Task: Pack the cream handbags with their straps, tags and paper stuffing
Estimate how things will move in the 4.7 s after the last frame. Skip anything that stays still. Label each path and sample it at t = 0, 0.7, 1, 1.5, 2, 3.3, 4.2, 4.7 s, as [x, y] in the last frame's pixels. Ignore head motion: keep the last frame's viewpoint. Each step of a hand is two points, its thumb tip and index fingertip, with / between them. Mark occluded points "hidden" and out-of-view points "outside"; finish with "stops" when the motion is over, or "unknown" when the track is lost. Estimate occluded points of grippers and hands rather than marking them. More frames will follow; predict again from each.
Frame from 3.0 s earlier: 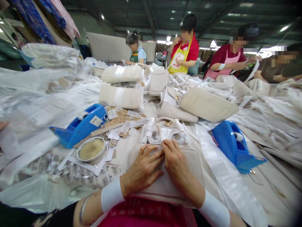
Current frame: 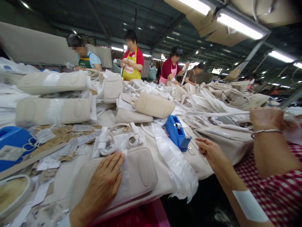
cream handbag with coiled straps: [118, 177] [120, 178] [120, 180] [120, 180] [121, 179] [122, 178] [122, 181] [121, 179]
translucent white wrapping strip: [124, 178] [122, 180] [121, 183] [122, 181] [123, 181] [123, 188] [120, 196] [119, 194]
right hand: [195, 142]/[195, 141] [169, 148]/[171, 154] [123, 153]/[121, 157] [120, 146]/[121, 149] [119, 146]/[121, 143] [131, 138]/[129, 138] [133, 135]/[129, 139] [127, 144]/[118, 140]

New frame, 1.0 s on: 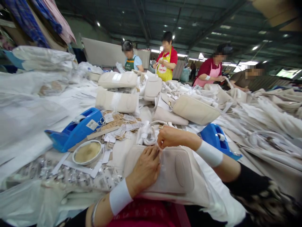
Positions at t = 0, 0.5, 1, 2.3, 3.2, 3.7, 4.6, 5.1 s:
translucent white wrapping strip: [160, 172] [161, 171] [162, 170] [161, 177] [158, 182] [158, 181] [159, 166] [156, 174]
left hand: [159, 164]/[164, 152] [160, 164]/[164, 152] [159, 164]/[164, 152] [163, 161]/[165, 147] [165, 162]/[165, 146] [164, 162]/[164, 148] [142, 154]/[135, 140] [137, 160]/[130, 146]
right hand: [164, 147]/[162, 150] [159, 140]/[159, 143] [157, 140]/[158, 137] [170, 135]/[167, 135] [172, 133]/[167, 136] [167, 139]/[158, 134] [184, 154]/[181, 148] [185, 163]/[182, 155]

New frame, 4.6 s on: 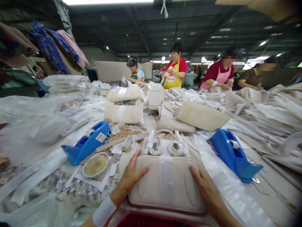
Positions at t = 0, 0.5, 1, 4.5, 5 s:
cream handbag with coiled straps: [166, 180] [165, 189] [174, 186] hidden hidden
translucent white wrapping strip: [166, 180] [163, 188] [171, 189] hidden hidden
left hand: [147, 166]/[141, 151] [143, 173]/[135, 158] [174, 159]/[189, 151] unknown
right hand: [192, 166]/[189, 158] [194, 177]/[191, 167] [200, 208]/[195, 185] [143, 102]/[144, 99] [144, 91]/[146, 89]

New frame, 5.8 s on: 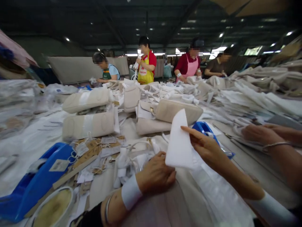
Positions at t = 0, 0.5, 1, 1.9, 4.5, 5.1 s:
cream handbag with coiled straps: [153, 199] [170, 199] [172, 186] [159, 200] [116, 219] [126, 207]
translucent white wrapping strip: [151, 208] [159, 204] [157, 204] [153, 205] hidden hidden
white foam padding sheet: [180, 142] [215, 199] [200, 204] [187, 194] hidden hidden
left hand: [175, 174]/[170, 177] [176, 169]/[173, 177] [174, 167]/[174, 175] [178, 175]/[182, 178] unknown
right hand: [189, 140]/[181, 128] [203, 178]/[198, 150] [189, 192]/[171, 167] [209, 226]/[190, 207] [82, 206]/[62, 217] [99, 200]/[113, 204]

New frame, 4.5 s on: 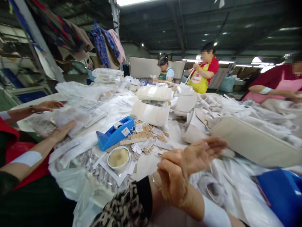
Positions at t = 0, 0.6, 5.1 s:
cream handbag with coiled straps: [201, 199] [169, 193] hidden
right hand: [164, 167]/[156, 165] [151, 171]/[156, 181] unknown

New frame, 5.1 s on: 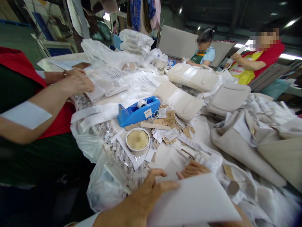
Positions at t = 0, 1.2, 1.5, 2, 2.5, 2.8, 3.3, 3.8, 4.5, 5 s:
cream handbag with coiled straps: hidden [206, 209] [206, 210] [207, 204] [206, 202] [200, 203] [194, 210] [193, 211] [198, 216] [199, 219]
white foam padding sheet: [193, 202] [166, 202] [169, 201] [168, 202] [169, 199] [169, 202] [162, 196] [176, 185] [181, 180] [180, 177]
left hand: outside/[177, 193] [170, 208]/[183, 181] [170, 209]/[186, 177] [174, 210]/[187, 178] [176, 203]/[188, 173] [178, 196]/[197, 181] [148, 214]/[168, 213] [168, 205]/[172, 208] [175, 201]/[183, 201] [180, 204]/[180, 197]

